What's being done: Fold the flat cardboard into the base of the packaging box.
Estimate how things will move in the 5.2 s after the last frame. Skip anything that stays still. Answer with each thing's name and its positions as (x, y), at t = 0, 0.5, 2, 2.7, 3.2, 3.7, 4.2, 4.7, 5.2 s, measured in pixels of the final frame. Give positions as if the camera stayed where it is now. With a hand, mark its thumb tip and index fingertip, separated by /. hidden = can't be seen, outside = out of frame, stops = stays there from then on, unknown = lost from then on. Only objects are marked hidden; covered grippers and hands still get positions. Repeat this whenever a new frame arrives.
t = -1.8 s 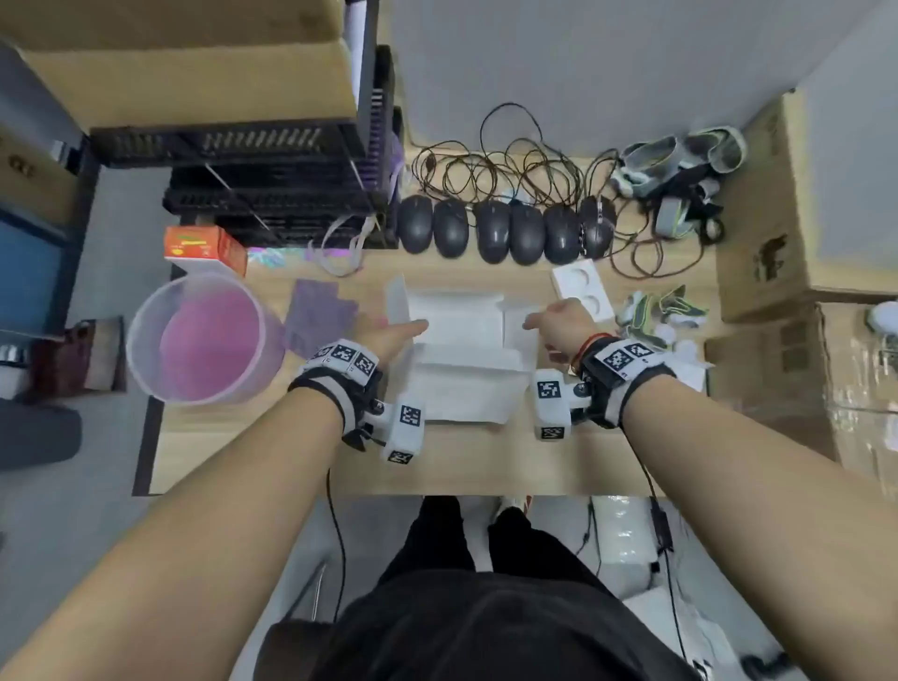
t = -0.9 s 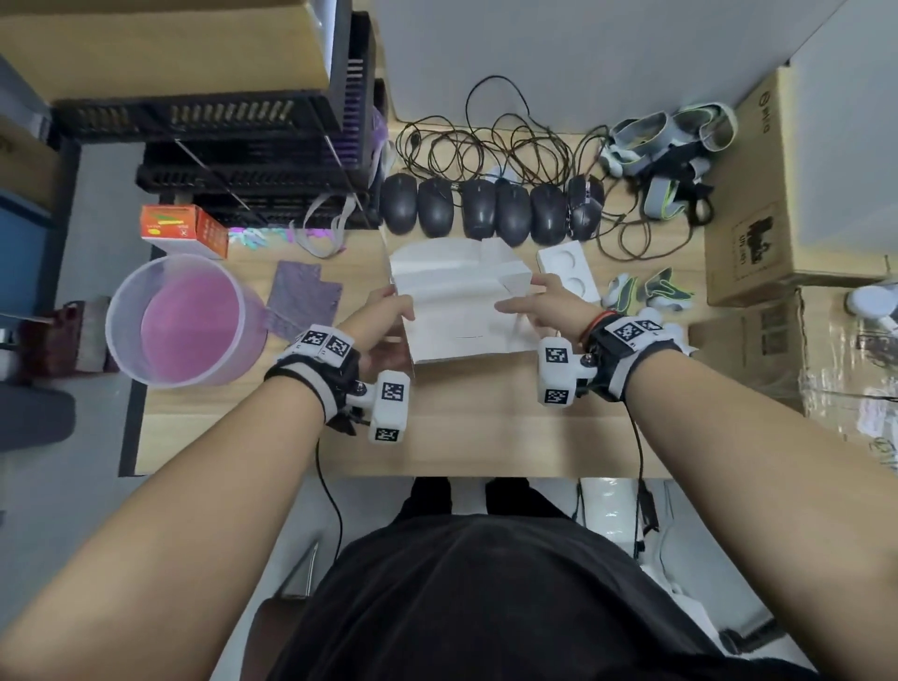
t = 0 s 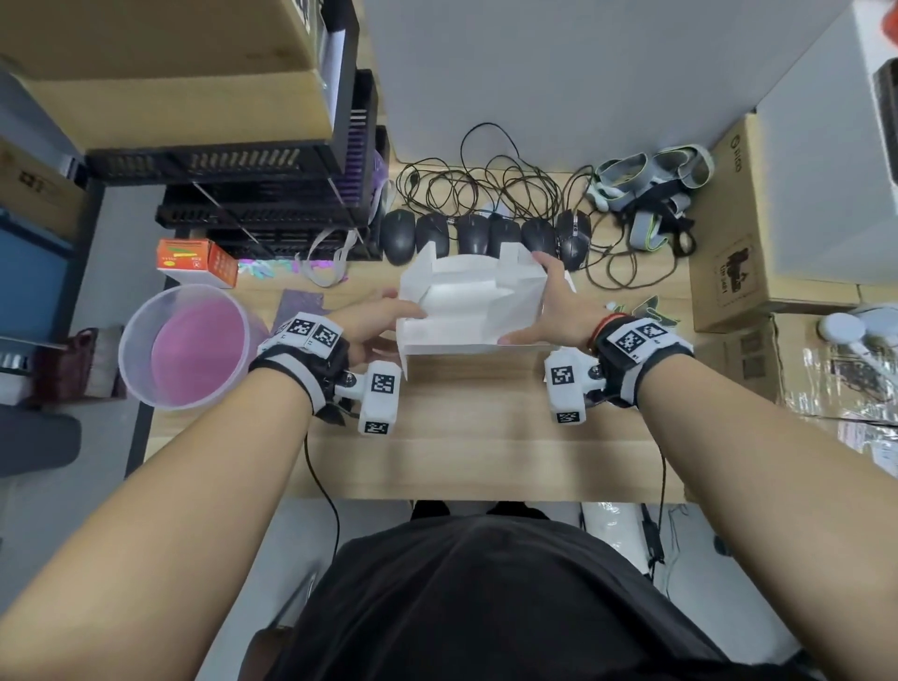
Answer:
white cardboard packaging box: (470, 302) (468, 334) (513, 288) (483, 272) (472, 240) (465, 229) (466, 222) (457, 204) (461, 206)
left hand: (426, 312)/(418, 306) (415, 325)/(411, 292) (467, 297)/(452, 298) (485, 280)/(459, 260) (491, 284)/(458, 252) (497, 232)/(462, 245) (495, 215)/(495, 218) (494, 193)/(498, 199) (489, 193)/(485, 198)
right hand: (494, 341)/(533, 254) (513, 350)/(513, 286) (576, 290)/(591, 263) (536, 276)/(554, 238) (507, 277)/(516, 231) (486, 268)/(497, 232) (514, 204)/(509, 202) (506, 207)/(524, 185) (510, 220)/(515, 192)

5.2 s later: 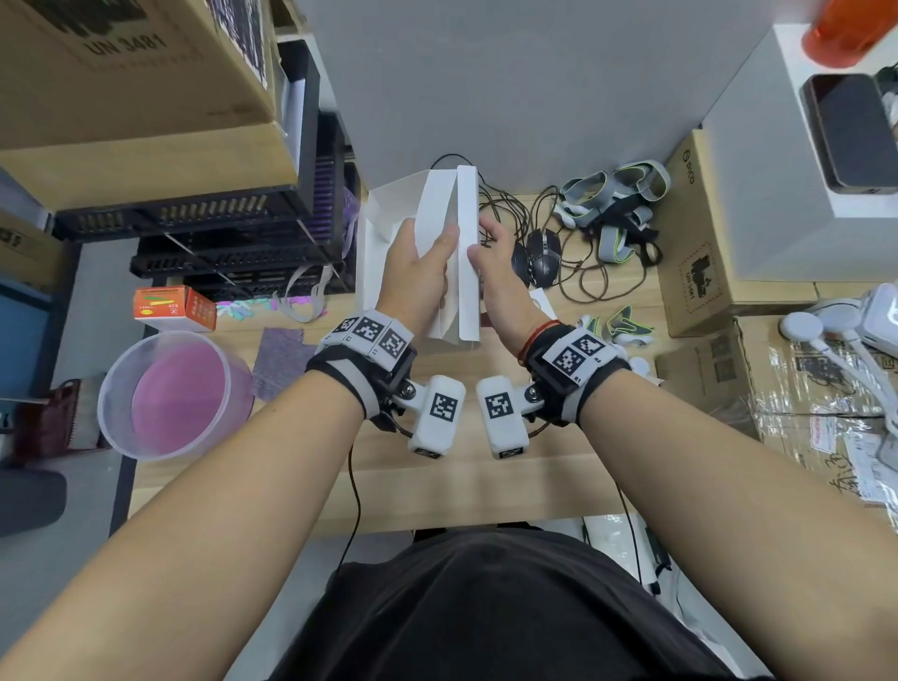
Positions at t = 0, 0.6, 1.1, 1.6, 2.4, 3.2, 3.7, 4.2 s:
white cardboard packaging box: (424, 239) (449, 246) (451, 251) (464, 262) (435, 251) (471, 258) (470, 266) (448, 279)
left hand: (449, 224)/(446, 229) (492, 310)/(468, 278) (481, 347)/(461, 286) (478, 328)/(461, 285) (501, 264)/(480, 251) (503, 339)/(478, 303) (478, 349)/(467, 311) (467, 369)/(454, 328)
right hand: (470, 249)/(475, 221) (492, 244)/(510, 229) (491, 249)/(522, 230) (517, 222)/(541, 218) (506, 228)/(490, 195) (517, 209)/(520, 217) (521, 218)/(525, 227) (464, 345)/(471, 293)

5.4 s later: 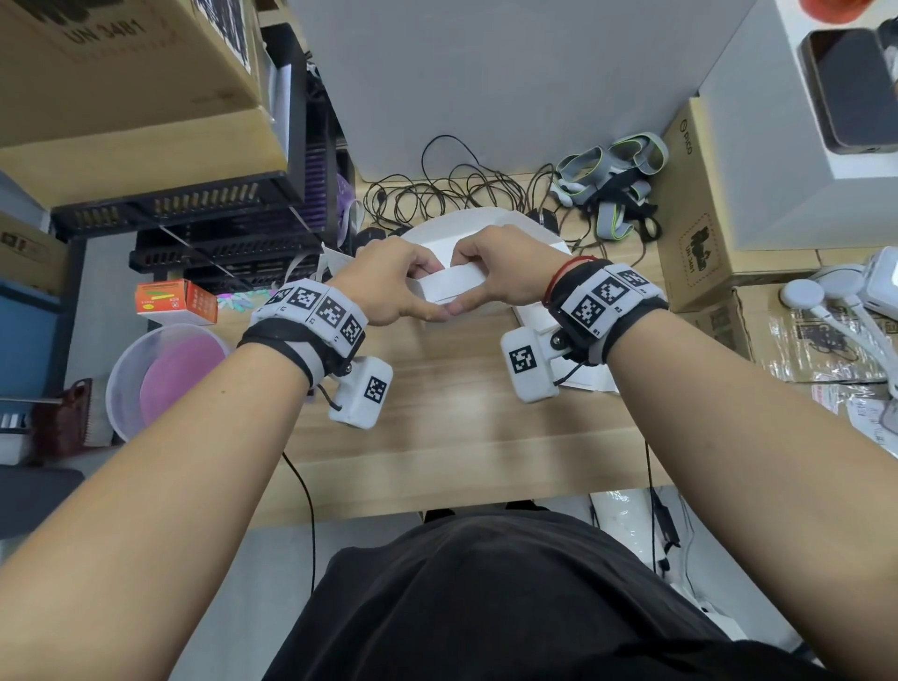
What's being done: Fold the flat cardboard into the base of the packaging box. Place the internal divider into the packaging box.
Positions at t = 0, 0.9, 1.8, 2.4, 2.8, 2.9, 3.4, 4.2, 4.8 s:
white cardboard packaging box: (449, 260) (463, 308) (472, 353) (472, 376) (443, 361) (442, 360) (463, 362) (461, 377) (463, 352)
white folded cardboard divider: (578, 372) (578, 372) (578, 372) (567, 354) (534, 326) (534, 321) (418, 309) (434, 338) (449, 368)
left hand: (455, 316)/(440, 283) (414, 351)/(414, 325) (436, 353)/(431, 327) (446, 407)/(431, 324) (444, 390)/(397, 319) (443, 387)/(394, 318) (448, 380)/(419, 353) (439, 387)/(422, 358) (439, 393)/(421, 355)
right hand: (446, 313)/(465, 283) (517, 346)/(527, 330) (563, 318)/(550, 320) (610, 374)/(617, 369) (569, 326)/(593, 332) (573, 313)/(599, 319) (472, 307)/(496, 310) (483, 343)/(494, 349) (495, 369)/(496, 368)

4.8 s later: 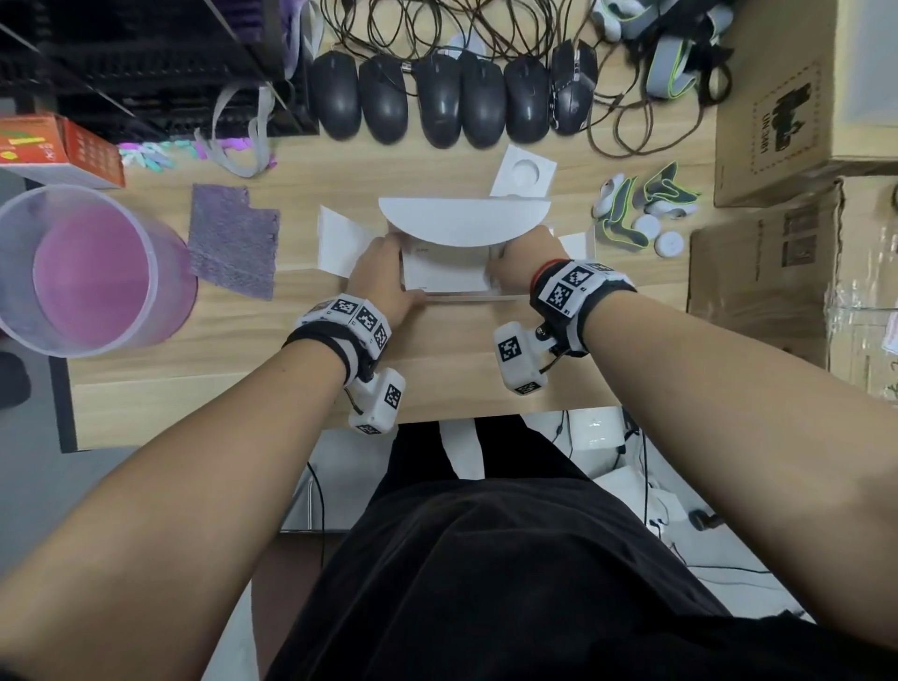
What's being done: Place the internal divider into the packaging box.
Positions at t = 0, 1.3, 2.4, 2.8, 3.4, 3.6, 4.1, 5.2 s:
white folded cardboard divider: (449, 270) (449, 259) (524, 266) stops
white insert tray with two round holes: (523, 175) (523, 175) (530, 166) (569, 104) (432, 282) (434, 289) (436, 294) (444, 292)
left hand: (429, 297)/(407, 247) (416, 289)/(404, 211) (406, 298)/(387, 225) (403, 297)/(390, 221) (392, 292)/(389, 226) (404, 314)/(391, 228) (412, 313)/(397, 229) (412, 287)/(415, 261)
right hand: (499, 270)/(502, 269) (481, 268)/(497, 280) (538, 204)/(532, 182) (569, 111)/(577, 133) (439, 282)/(455, 300) (444, 286)/(461, 299) (440, 289)/(461, 295) (450, 281)/(449, 253)

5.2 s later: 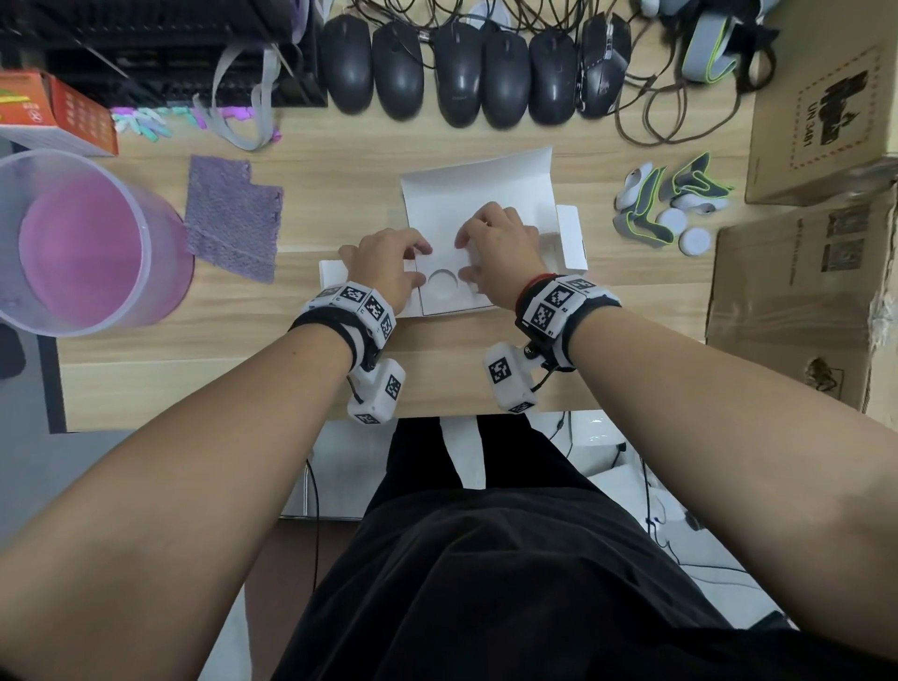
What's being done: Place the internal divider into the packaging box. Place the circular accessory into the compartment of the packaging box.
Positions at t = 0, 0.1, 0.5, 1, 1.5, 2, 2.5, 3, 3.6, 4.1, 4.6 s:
white cardboard packaging box: (474, 239) (470, 241) (483, 258) (488, 264) (485, 256) (488, 267) (483, 263) (487, 251) (507, 233) (513, 233) (503, 230)
white insert tray with two round holes: (455, 282) (454, 289) (455, 299) (459, 301) (460, 294) (462, 307) (457, 301) (460, 289) (495, 266) stops
small round white disc: (695, 240) (695, 240) (695, 240) (695, 240) (695, 240) (695, 240) (695, 240) (695, 240) (683, 241) (673, 241) (493, 233)
left hand: (421, 275)/(426, 248) (424, 281)/(425, 254) (423, 288)/(426, 263) (431, 303)/(428, 266) (436, 308)/(428, 266) (437, 306)/(431, 283) (428, 288)/(426, 275) (424, 271)/(433, 257) (439, 241)/(453, 200) stops
right hand: (462, 271)/(462, 241) (456, 277)/(463, 248) (462, 301)/(470, 268) (482, 294)/(478, 270) (487, 277)/(476, 263) (475, 312)/(482, 287) (485, 316)/(490, 259) (485, 316)/(499, 238) (694, 228)/(715, 217) (655, 251)/(666, 242) (495, 234)/(501, 222)

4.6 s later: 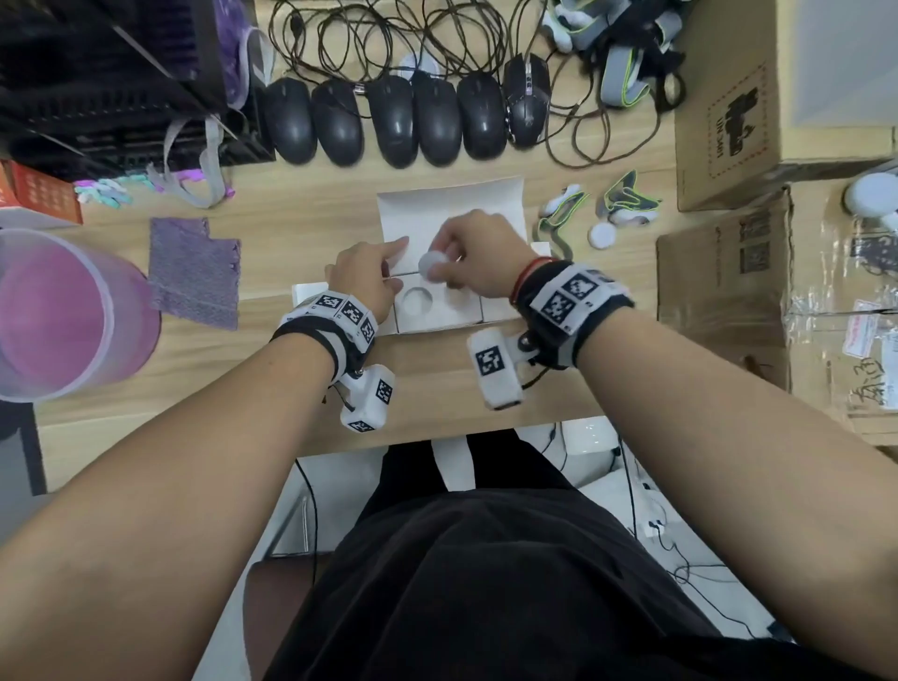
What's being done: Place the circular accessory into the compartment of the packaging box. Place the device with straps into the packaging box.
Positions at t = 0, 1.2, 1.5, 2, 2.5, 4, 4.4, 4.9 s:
small round white disc: (434, 265) (416, 300) stops
small round white disc: (602, 234) (597, 235) (592, 238) (592, 253) (447, 245) (445, 299) stops
white device with gray-green strap: (558, 216) (558, 216) (558, 216) (558, 216) (558, 216) (551, 220) (558, 197) (465, 174)
left hand: (395, 277)/(402, 235) (396, 273)/(406, 232) (399, 272)/(409, 231) (399, 275)/(410, 234) (396, 273)/(404, 231) (383, 264)/(392, 248) (447, 293)/(443, 299) (446, 123)/(454, 167)
right hand: (434, 267)/(439, 255) (603, 236)/(602, 228) (590, 251)/(592, 250) (580, 267)/(593, 254) (445, 247)/(452, 237) (543, 213)/(553, 202) (550, 197)/(567, 183) (459, 202)/(494, 139)

